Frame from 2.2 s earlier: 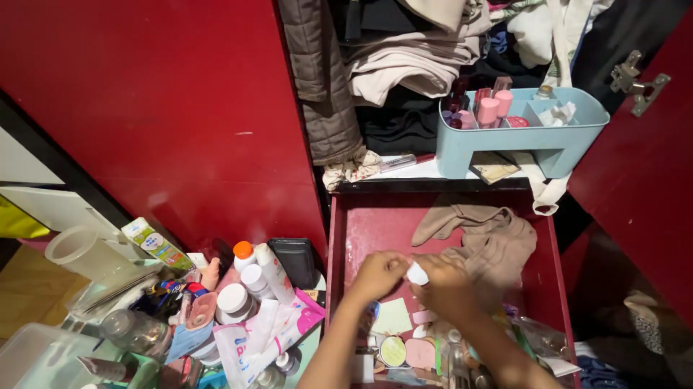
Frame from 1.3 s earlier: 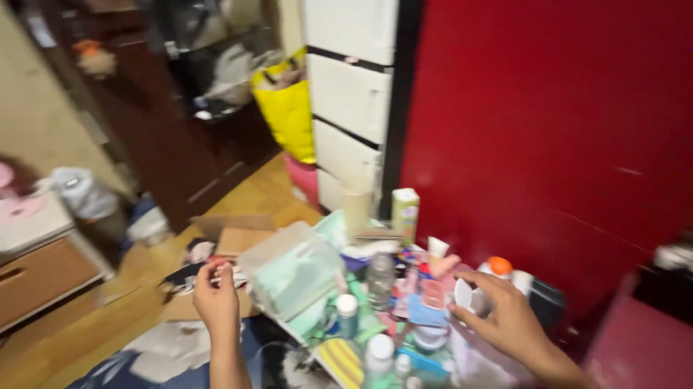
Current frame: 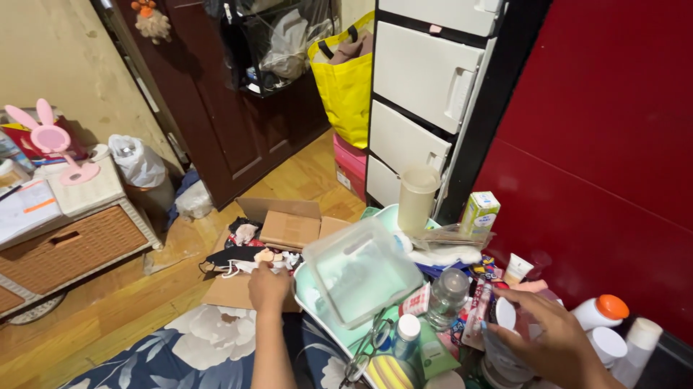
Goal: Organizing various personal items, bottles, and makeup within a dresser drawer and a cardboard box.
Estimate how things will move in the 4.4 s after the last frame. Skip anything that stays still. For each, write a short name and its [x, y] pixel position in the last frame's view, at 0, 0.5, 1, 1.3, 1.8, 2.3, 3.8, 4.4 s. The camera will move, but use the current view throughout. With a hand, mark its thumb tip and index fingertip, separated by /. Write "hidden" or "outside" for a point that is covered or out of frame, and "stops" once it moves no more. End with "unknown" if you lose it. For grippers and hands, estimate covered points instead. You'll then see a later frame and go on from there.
small round white container: [505, 314] [507, 321] [508, 328] [516, 322] [528, 328] hidden outside outside
open cardboard box: [265, 251] [271, 251] [252, 248] [256, 247] [259, 243] [256, 249] outside outside
white face mask: [249, 267] [249, 267] [249, 267] [249, 267] [249, 267] [249, 267] [249, 267] outside
black face mask: [231, 257] [231, 257] [231, 257] [231, 257] [231, 257] [231, 257] [231, 257] [251, 369]
left hand: [284, 267]/[273, 267] [300, 302]/[295, 276] [316, 284]/[312, 273] [318, 287]/[314, 278] [300, 318]/[295, 314] [281, 298]/[277, 301] outside [248, 357]/[230, 336]
right hand: [489, 332]/[494, 286] [494, 337]/[502, 295] [509, 336]/[504, 301] [503, 332]/[509, 301] [518, 336]/[517, 312] unknown

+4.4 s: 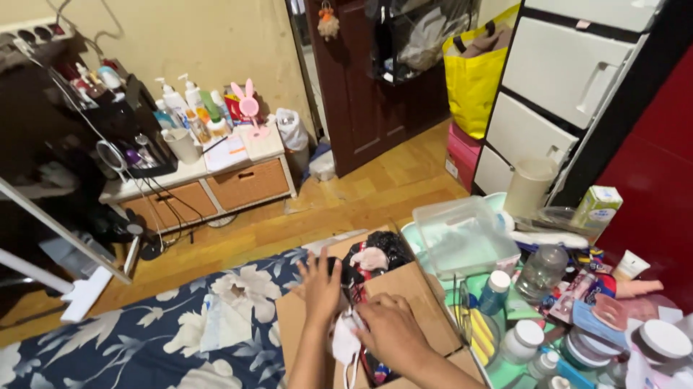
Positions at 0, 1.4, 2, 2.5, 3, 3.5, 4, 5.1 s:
open cardboard box: [363, 319] [382, 300] [401, 325] [406, 325] [410, 324] [415, 324] [393, 336] [442, 276]
pale pink wrapper: hidden hidden hidden hidden outside [625, 349] [396, 324] hidden
black face mask: [341, 272] [369, 261] hidden hidden hidden hidden hidden hidden
left hand: [338, 267]/[327, 250] [396, 281]/[397, 275] [405, 240]/[399, 233] outside outside [608, 330]/[622, 326] [383, 318]/[388, 305] outside
right hand: [355, 334]/[356, 310] [435, 301]/[438, 255] [431, 295]/[433, 263] outside outside outside [458, 318]/[448, 303] outside

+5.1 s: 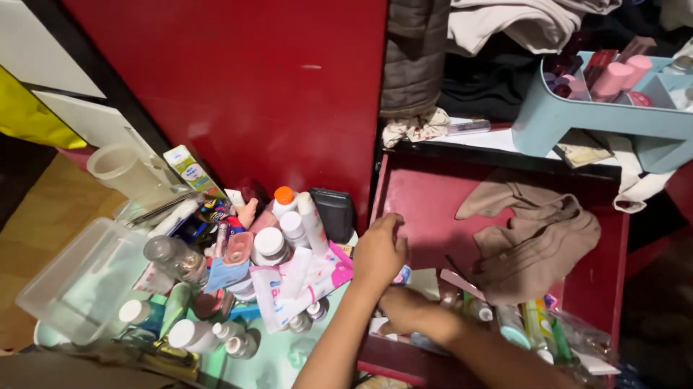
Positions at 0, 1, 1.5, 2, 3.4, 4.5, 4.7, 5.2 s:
beige cloth: [536, 240] [536, 240] [536, 240] [517, 229] [452, 226] [563, 267] stops
orange card with blue cartoon figure: hidden hidden [417, 259] [432, 222] hidden [507, 186] outside outside
left hand: [401, 238]/[399, 219] [389, 233]/[393, 227] [390, 223]/[403, 228] [409, 201]/[449, 210] [415, 213]/[412, 212] [444, 229]/[430, 196] [432, 232]/[420, 188] [429, 235]/[419, 193]
right hand: [384, 332]/[370, 301] [380, 295]/[381, 282] [423, 246]/[413, 240] [511, 234]/[537, 205] [439, 220]/[439, 198] [543, 188]/[538, 179] outside outside

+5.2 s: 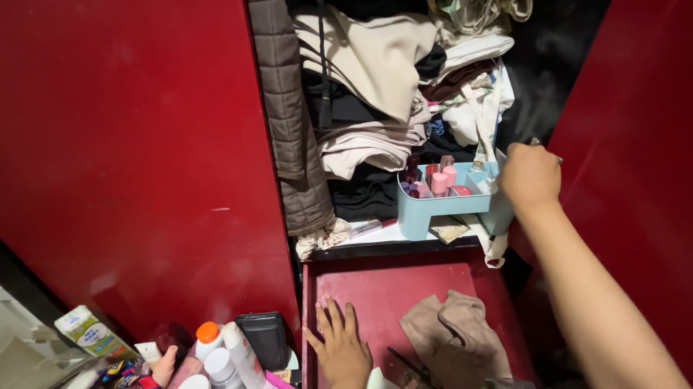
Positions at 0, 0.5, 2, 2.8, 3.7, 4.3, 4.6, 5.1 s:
beige cloth: [455, 337] [455, 337] [455, 337] [448, 338] [431, 352] [425, 357] [437, 340] [404, 334]
orange card with blue cartoon figure: [500, 160] hidden [509, 186] stops
green gua sha stone: hidden hidden hidden [365, 349] hidden hidden [404, 341] hidden
left hand: [364, 342]/[346, 302] [364, 342]/[345, 304] [339, 340]/[340, 316] [348, 313]/[390, 322] [389, 312]/[410, 297] [395, 316]/[416, 338] [386, 306]/[411, 325] [352, 307]/[388, 307]
right hand: [510, 167]/[514, 162] [508, 172]/[511, 169] outside [437, 325]/[438, 304] [401, 303]/[398, 313] [401, 303]/[402, 316] [437, 289]/[429, 303] [391, 351]/[387, 332]

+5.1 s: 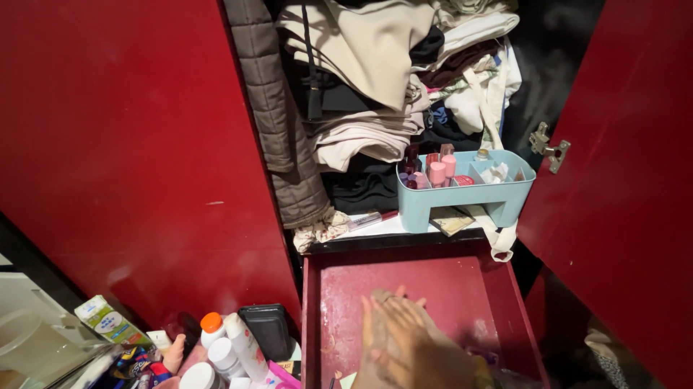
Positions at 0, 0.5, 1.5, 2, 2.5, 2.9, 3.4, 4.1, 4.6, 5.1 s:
beige cloth: [392, 335] [411, 332] [420, 331] [446, 326] [398, 351] [431, 328] [403, 346] [406, 337] [399, 348] [435, 331]
green gua sha stone: hidden hidden [392, 321] [412, 333] [370, 316] [369, 319] hidden hidden [357, 327] [391, 331]
left hand: [355, 303]/[391, 304] [340, 307]/[372, 280] [388, 314]/[398, 315] [395, 311]/[411, 327] [358, 312]/[375, 314] [339, 300]/[350, 280] [353, 310]/[403, 291] [369, 319]/[403, 294] [302, 316]/[359, 274] [373, 303]/[387, 280]
right hand: [392, 348]/[390, 329] [369, 359]/[389, 353] [402, 316]/[402, 309] [429, 299]/[421, 294] [386, 335]/[384, 338] [437, 305]/[440, 294] [398, 347]/[399, 322] [413, 320]/[413, 308] [398, 339]/[400, 320] [437, 317]/[445, 298]

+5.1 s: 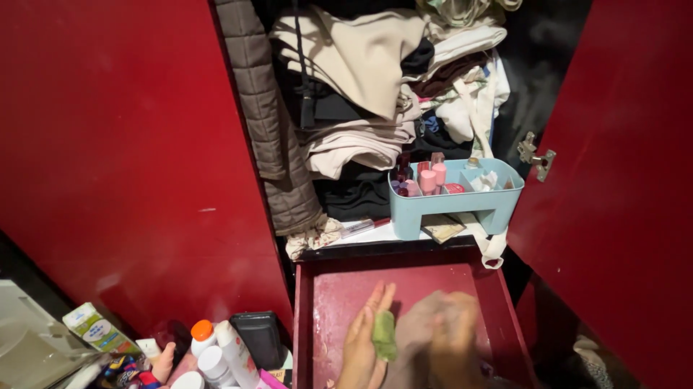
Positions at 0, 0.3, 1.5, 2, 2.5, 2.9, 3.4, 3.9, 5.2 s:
beige cloth: [428, 335] [415, 337] hidden hidden [418, 346] [435, 307] [454, 300] [461, 310] [398, 340]
green gua sha stone: [384, 335] [400, 351] [439, 146] [427, 167] [417, 177] stops
thin black makeup tool: hidden hidden hidden hidden hidden [405, 375] outside [399, 321] [402, 307]
left hand: [367, 308]/[381, 285] [387, 323]/[395, 301] unknown
right hand: [429, 321]/[437, 302] [416, 325]/[419, 305] [453, 141]/[452, 131] [435, 165]/[429, 157] [437, 302]/[423, 264] [457, 308]/[457, 285] [469, 297]/[473, 286] [468, 297]/[474, 292] [408, 326]/[407, 324]

